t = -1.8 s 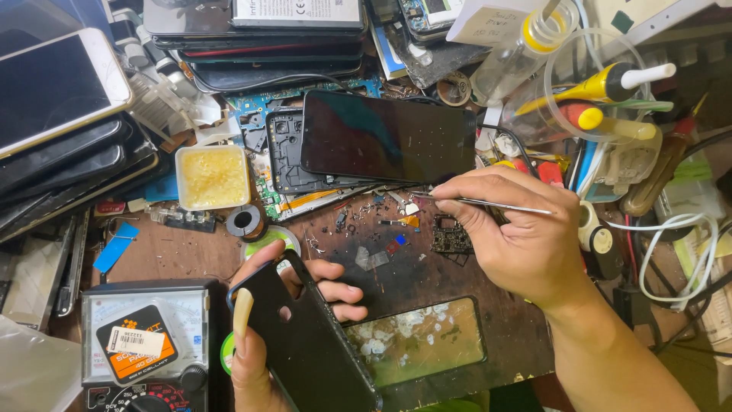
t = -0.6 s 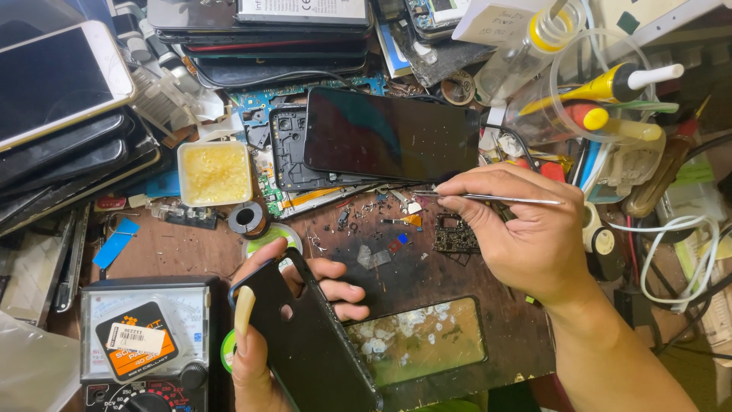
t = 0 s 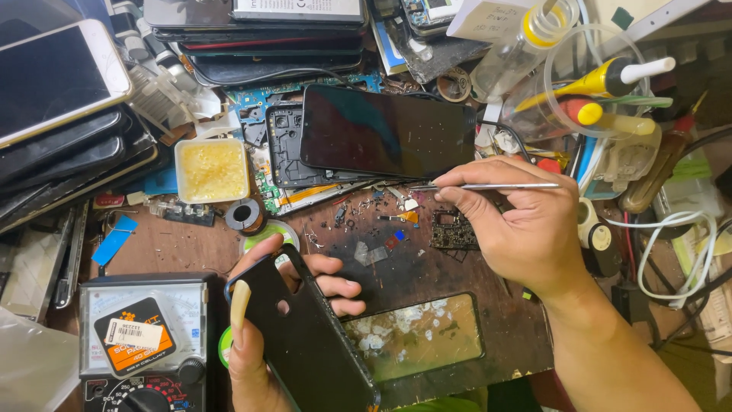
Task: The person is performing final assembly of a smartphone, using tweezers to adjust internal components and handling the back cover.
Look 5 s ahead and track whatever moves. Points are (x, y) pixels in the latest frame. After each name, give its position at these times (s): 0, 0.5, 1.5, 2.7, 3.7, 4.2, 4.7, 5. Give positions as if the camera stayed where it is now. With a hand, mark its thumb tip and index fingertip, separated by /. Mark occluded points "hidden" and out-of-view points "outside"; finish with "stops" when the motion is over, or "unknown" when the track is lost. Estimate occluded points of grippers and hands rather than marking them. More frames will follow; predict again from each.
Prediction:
black phone back cover: (304, 333) (328, 349) (378, 267) (380, 271) stops
metal tweezers: (486, 187) (529, 193) (478, 242) (469, 245) stops
left hand: (243, 323)/(278, 242) (267, 339)/(280, 245) (300, 255)/(300, 190) (308, 249)/(304, 191) stops
right hand: (442, 187)/(441, 187) (470, 187)/(474, 184) (426, 235)/(424, 229) (419, 239)/(419, 236) (422, 239)/(423, 233) (419, 244)/(417, 238) stops

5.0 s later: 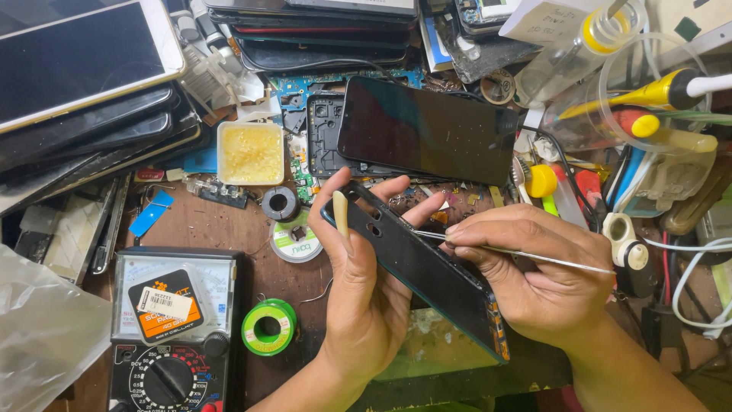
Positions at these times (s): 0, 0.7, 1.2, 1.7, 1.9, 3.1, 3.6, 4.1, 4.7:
black phone back cover: (417, 267) (417, 266) (416, 268) (405, 285) (398, 290) (404, 291) (401, 296) (351, 292) (348, 293)
metal tweezers: (512, 252) (514, 252) (516, 249) (542, 254) (546, 257) (528, 252) (611, 234) (470, 267) (475, 280)
left hand: (351, 237)/(345, 179) (353, 237)/(347, 179) (351, 235)/(345, 180) (315, 230)/(347, 168) (312, 229)/(355, 168) (352, 229)/(374, 170) (336, 232)/(368, 170) (252, 258)/(282, 180) (259, 248)/(284, 174)
right hand: (460, 241)/(456, 238) (458, 241)/(458, 235) (458, 241)/(458, 235) (484, 241)/(484, 235) (487, 246)/(486, 240) (481, 255)/(468, 247) (559, 236)/(532, 227) (486, 293)/(488, 274) (420, 193)/(448, 111)

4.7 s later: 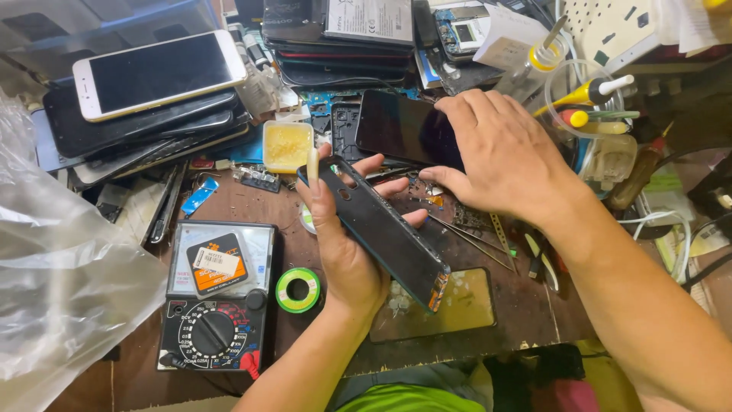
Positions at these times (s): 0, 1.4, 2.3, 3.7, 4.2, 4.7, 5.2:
black phone back cover: (377, 232) (402, 231) (402, 231) (402, 252) (399, 231) (397, 213) (402, 213)
black smartphone body with screen: (416, 129) (416, 221) (413, 226) (396, 228) (403, 225) (397, 213) (400, 214)
left hand: (319, 186)/(327, 147) (357, 185)/(357, 154) (364, 183)/(362, 149) (396, 196)/(364, 156) (398, 189)/(382, 140) (388, 187)/(389, 159) (385, 188)/(391, 176)
right hand: (424, 174)/(444, 109) (423, 225)/(405, 205) (414, 242)/(393, 198) (403, 228)/(396, 206) (415, 215)/(429, 209) (418, 214)/(439, 201) (428, 212)/(442, 207)

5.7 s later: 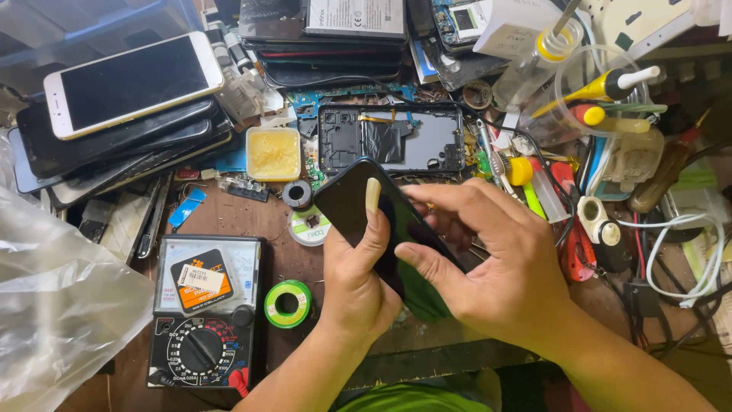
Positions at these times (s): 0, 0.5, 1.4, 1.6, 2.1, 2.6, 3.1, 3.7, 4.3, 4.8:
black phone back cover: (396, 240) (381, 229) (382, 227) (383, 227) (385, 230) (385, 227) (388, 233) (381, 219) (360, 218) (377, 228)
black smartphone body with screen: (398, 237) (383, 227) (383, 224) (384, 224) (386, 228) (386, 225) (389, 230) (384, 216) (362, 214) (376, 212)
left hand: (375, 207)/(379, 174) (364, 198)/(366, 172) (369, 198)/(366, 163) (371, 198)/(373, 168) (378, 201)/(378, 176) (374, 197)/(385, 181) (364, 206)/(372, 188) (336, 201)/(361, 157) (278, 207)/(275, 156) (375, 196)/(293, 160)
right hand: (400, 245)/(408, 191) (413, 238)/(435, 209) (418, 236)/(454, 202) (419, 236)/(453, 207) (420, 239)/(439, 222) (422, 241)/(455, 220) (415, 259)/(466, 230) (432, 231)/(466, 205) (402, 280)/(409, 193) (440, 243)/(429, 194)

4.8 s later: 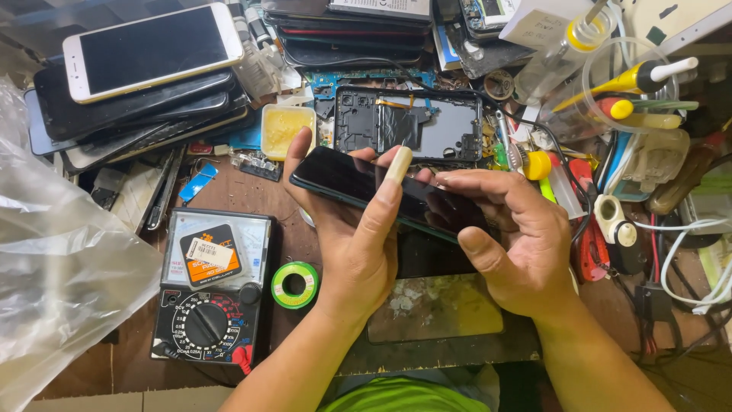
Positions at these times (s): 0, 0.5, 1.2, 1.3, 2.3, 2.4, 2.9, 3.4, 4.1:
black phone back cover: (395, 213) (393, 204) (521, 216) (523, 224) (466, 189) (466, 190) (462, 189) (442, 177) (404, 170)
black smartphone body with screen: (395, 197) (394, 187) (516, 206) (512, 218) (465, 183) (467, 184) (462, 186) (443, 175) (396, 175)
left hand: (395, 180)/(311, 141) (368, 176)/(313, 152) (380, 179)/(425, 184) (459, 226)/(462, 194) (496, 270)/(421, 158) (494, 265)/(420, 157) (471, 234)/(416, 165) (452, 218)/(397, 160) (438, 201)/(392, 162)
right hand: (461, 231)/(449, 182) (489, 235)/(476, 158) (605, 168)/(562, 109) (587, 156)/(533, 110) (523, 168)/(488, 86) (523, 169)/(493, 86) (514, 174)/(484, 93) (470, 236)/(462, 137) (445, 286)/(450, 204)

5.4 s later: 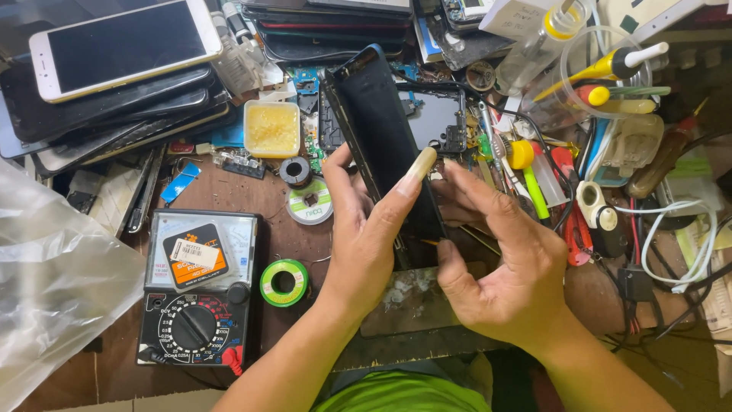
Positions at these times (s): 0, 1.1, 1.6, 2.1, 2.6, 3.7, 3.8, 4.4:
black phone back cover: (389, 143) (451, 211) (395, 213) (400, 213) (405, 215) (365, 210) (368, 210) (373, 214)
black smartphone body with screen: (360, 160) (451, 200) (405, 204) (428, 183) (454, 173) (502, 151) (502, 151) (489, 141)
left hand: (407, 183)/(362, 146) (325, 158)/(390, 139) (423, 195)/(379, 152) (421, 197)/(399, 148) (429, 194)/(407, 155) (320, 166)/(379, 135) (327, 166)/(382, 152) (316, 172)/(395, 160)
right hand: (446, 237)/(456, 170) (509, 186)/(489, 170) (428, 249)/(433, 207) (491, 226)/(450, 188) (476, 203)/(475, 188) (497, 198)/(521, 141) (498, 196)/(522, 141) (483, 186)/(506, 136)

